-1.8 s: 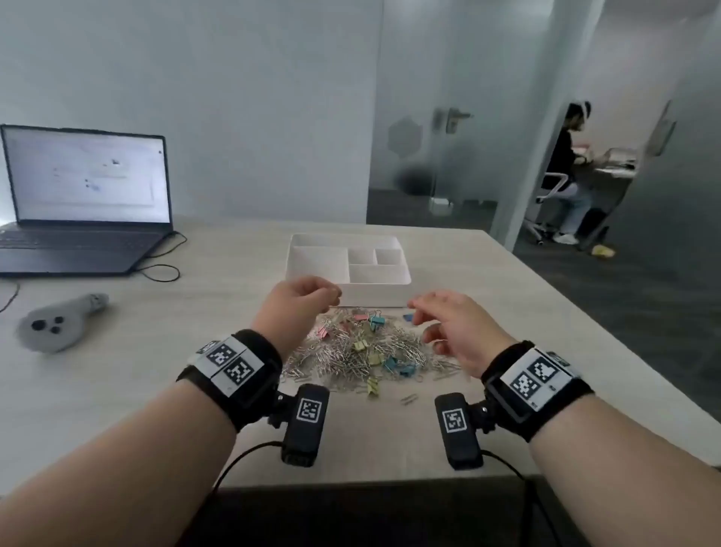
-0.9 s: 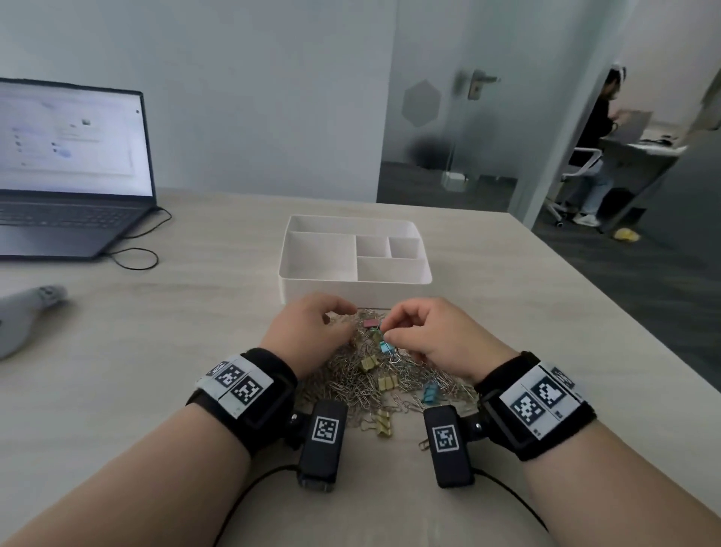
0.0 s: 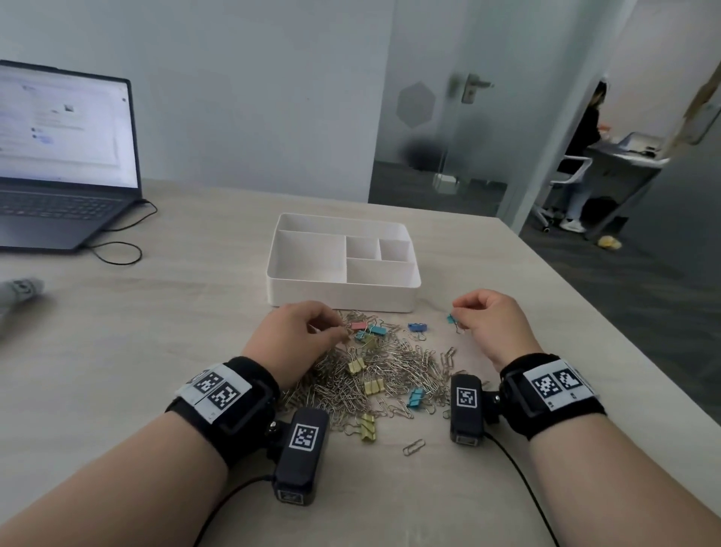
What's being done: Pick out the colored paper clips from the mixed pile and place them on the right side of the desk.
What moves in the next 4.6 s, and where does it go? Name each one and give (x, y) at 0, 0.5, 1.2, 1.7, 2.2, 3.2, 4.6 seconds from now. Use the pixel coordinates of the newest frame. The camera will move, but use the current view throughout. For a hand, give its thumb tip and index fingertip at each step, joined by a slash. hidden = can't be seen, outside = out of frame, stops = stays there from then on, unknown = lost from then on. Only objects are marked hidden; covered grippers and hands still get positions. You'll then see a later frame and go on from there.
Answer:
dark blue binder clip: (418, 328) (420, 326) (429, 324) (436, 322) stops
pink binder clip: (358, 326) (358, 326) (358, 326) (358, 326) (358, 327) (469, 320) (469, 320)
teal binder clip: (376, 330) (376, 330) (376, 330) (376, 330) (414, 333) (484, 337) (462, 335)
left hand: (346, 329)/(344, 331) (348, 324)/(345, 329) (374, 316)/(377, 318) (332, 331)/(324, 332) (330, 332)/(329, 339) (359, 338)/(366, 339) (379, 343)/(381, 327)
right hand: (453, 311)/(451, 305) (424, 321)/(422, 321) (374, 328)/(372, 317) (456, 314)/(459, 310) (371, 321)/(367, 320) (486, 324)/(485, 327) (475, 330)/(478, 329)

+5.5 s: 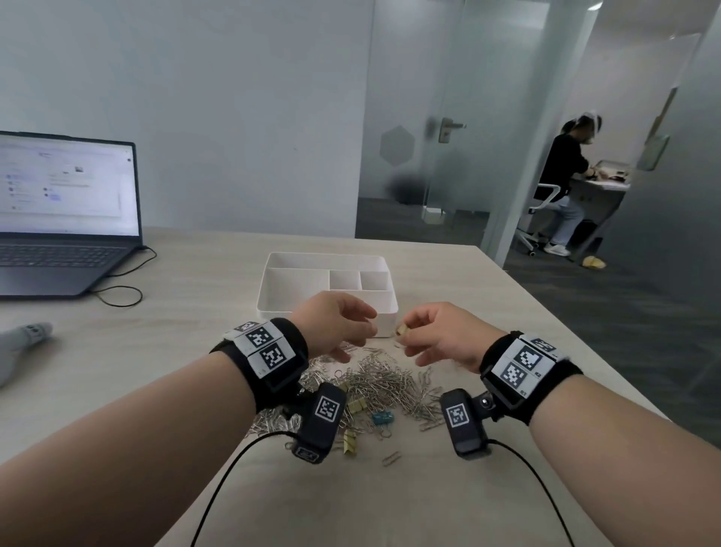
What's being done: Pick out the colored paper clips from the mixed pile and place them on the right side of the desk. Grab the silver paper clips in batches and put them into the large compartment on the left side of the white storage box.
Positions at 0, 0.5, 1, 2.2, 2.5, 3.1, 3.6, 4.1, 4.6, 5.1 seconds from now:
yellow binder clip: (357, 405) (357, 405) (361, 384) (438, 358) hidden hidden hidden hidden hidden hidden
teal binder clip: (382, 417) (382, 417) (404, 397) hidden hidden hidden (478, 368) hidden hidden hidden
yellow binder clip: (349, 442) (349, 442) (349, 442) (349, 442) (359, 416) (378, 367) (460, 386) hidden hidden hidden
bunch of silver paper clips: hidden hidden hidden hidden hidden hidden hidden hidden (309, 380) (306, 347)
pile of silver paper clips: (372, 390) (372, 390) (372, 390) (372, 390) (372, 390) (372, 390) (372, 390) (322, 404) (309, 415) (309, 400)
left hand: (375, 329)/(374, 319) (365, 394)/(358, 380) (353, 377)/(353, 372) (370, 376)/(364, 374) (358, 456)/(354, 428) (380, 359)/(375, 365) (334, 369)/(311, 361) (313, 423)/(297, 361) (305, 401)/(312, 377) (299, 356)/(302, 352)
right hand: (398, 341)/(398, 336) (399, 366)/(402, 358) (404, 379)/(400, 380) (448, 355)/(435, 352) (451, 354)/(448, 346) (382, 378)/(381, 363) (469, 351)/(470, 349) (368, 419)/(369, 363) (326, 403)/(317, 379) (326, 362)/(317, 351)

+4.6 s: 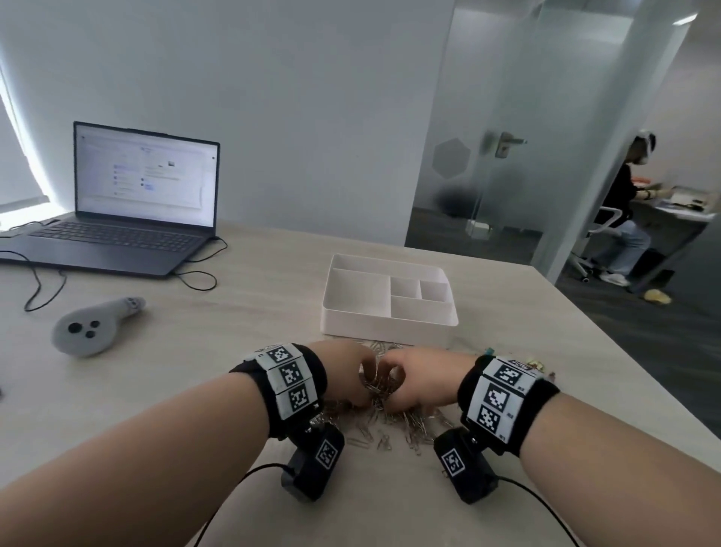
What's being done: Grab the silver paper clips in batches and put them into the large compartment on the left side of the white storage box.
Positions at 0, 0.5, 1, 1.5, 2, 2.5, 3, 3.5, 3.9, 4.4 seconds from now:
bunch of silver paper clips: (377, 381) (375, 349) (368, 275) (361, 290) (357, 304) stops
pile of silver paper clips: (377, 415) (372, 401) (372, 401) (372, 401) (372, 401) (382, 404) (383, 406) (384, 401) (393, 403) (389, 415)
left hand: (367, 401)/(373, 379) (363, 357)/(365, 353) (363, 278)/(357, 276) (352, 292)/(358, 285) (356, 294)/(357, 298) (356, 374)/(351, 374) (365, 369)/(378, 361) (346, 372)/(333, 347) (381, 391)/(372, 364) (372, 415)/(379, 372)
right hand: (387, 406)/(378, 381) (388, 366)/(379, 354) (375, 292)/(375, 280) (368, 298)/(365, 289) (375, 299)/(370, 296) (402, 373)/(377, 347) (401, 367)/(373, 363) (453, 399)/(442, 365) (434, 418)/(419, 381) (407, 425)/(397, 380)

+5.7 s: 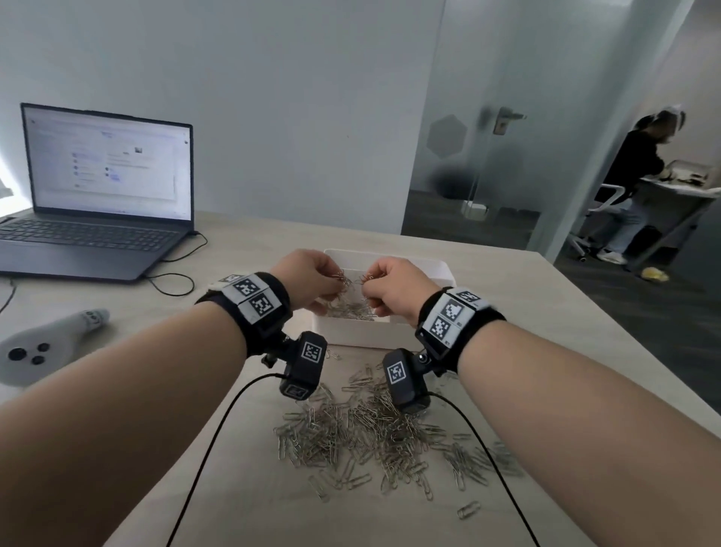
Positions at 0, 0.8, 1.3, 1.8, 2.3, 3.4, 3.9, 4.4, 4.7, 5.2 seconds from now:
bunch of silver paper clips: (351, 291) (363, 312) hidden hidden hidden hidden hidden hidden hidden hidden
pile of silver paper clips: (366, 432) (366, 432) (383, 429) (385, 420) (389, 429) (389, 429) (389, 432) (394, 430) (393, 429) (388, 428)
left hand: (340, 287)/(339, 283) (343, 330)/(350, 333) (373, 400)/(366, 398) (366, 404)/(359, 369) (348, 447)/(352, 366) (339, 356)/(349, 352) (342, 373)/(360, 364) (348, 369)/(365, 366) (360, 366)/(371, 372) (348, 357)/(372, 368)
right hand: (369, 294)/(367, 286) (407, 332)/(396, 342) (428, 393)/(400, 385) (426, 382)/(414, 367) (462, 431)/(454, 390) (570, 376)/(530, 399) (582, 370)/(520, 390) (576, 352)/(507, 366) (525, 344)/(461, 367) (485, 326)/(429, 350)

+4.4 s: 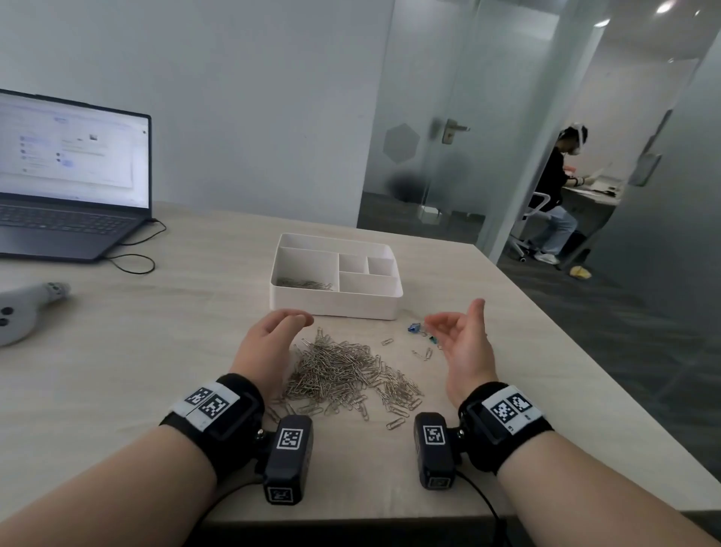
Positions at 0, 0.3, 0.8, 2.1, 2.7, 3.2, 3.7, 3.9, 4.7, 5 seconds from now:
bunch of silver paper clips: hidden hidden hidden hidden hidden (325, 358) (321, 333) (316, 314) (307, 275) (313, 282)
pile of silver paper clips: (340, 376) (339, 375) (335, 373) (321, 375) (326, 370) (328, 383) (321, 379) stops
left hand: (299, 320)/(314, 319) (309, 317)/(319, 323) (299, 307)/(320, 318) (296, 309)/(308, 315) (314, 390)/(304, 332) (312, 367)/(319, 349) (312, 334)/(313, 327) (307, 310)/(308, 306) (302, 266)/(307, 269) (306, 273)/(309, 269)
right hand: (478, 302)/(430, 318) (440, 297)/(395, 322) (412, 285)/(369, 310) (360, 296)/(336, 319) (341, 393)/(337, 339) (342, 365)/(330, 350) (338, 341)/(330, 326) (331, 317)/(328, 303) (312, 278)/(307, 269) (324, 275)/(315, 271)

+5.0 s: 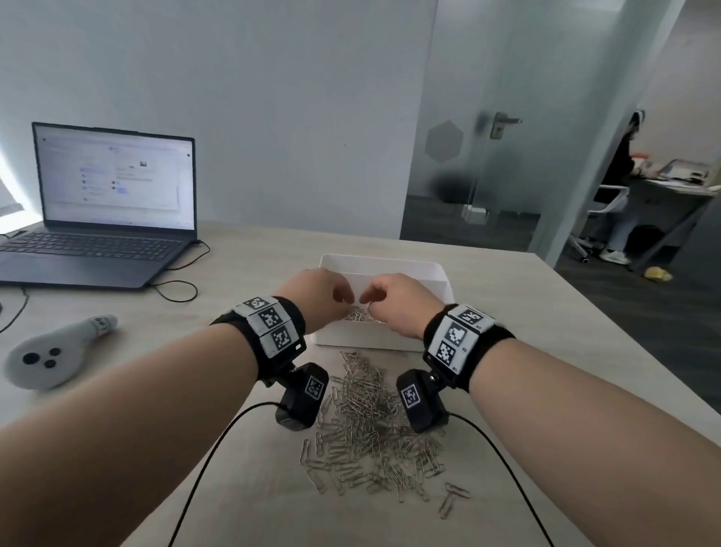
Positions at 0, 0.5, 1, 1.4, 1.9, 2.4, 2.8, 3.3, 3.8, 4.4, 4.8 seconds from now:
bunch of silver paper clips: hidden hidden hidden (377, 410) (375, 394) (356, 319) (352, 303) (359, 314) hidden hidden hidden
pile of silver paper clips: (370, 429) (379, 440) (374, 433) (382, 448) (371, 431) (371, 431) (371, 431) (371, 431) (374, 430) (373, 437) (379, 432)
left hand: (350, 305)/(354, 300) (367, 400)/(355, 400) (343, 482)/(349, 377) (375, 439)/(369, 388) (367, 402)/(367, 391) (351, 322)/(346, 319) (352, 295)/(350, 292) (344, 339)/(356, 339) (340, 390)/(340, 391) (316, 487)/(327, 387) (359, 448)/(361, 397)
right hand: (370, 308)/(360, 302) (390, 407)/(373, 385) (411, 477)/(392, 377) (388, 438)/(379, 394) (394, 400)/(386, 390) (370, 331)/(373, 322) (362, 304)/(360, 298) (396, 340)/(382, 345) (408, 389)/(382, 378) (463, 521)/(431, 427) (410, 465)/(403, 427)

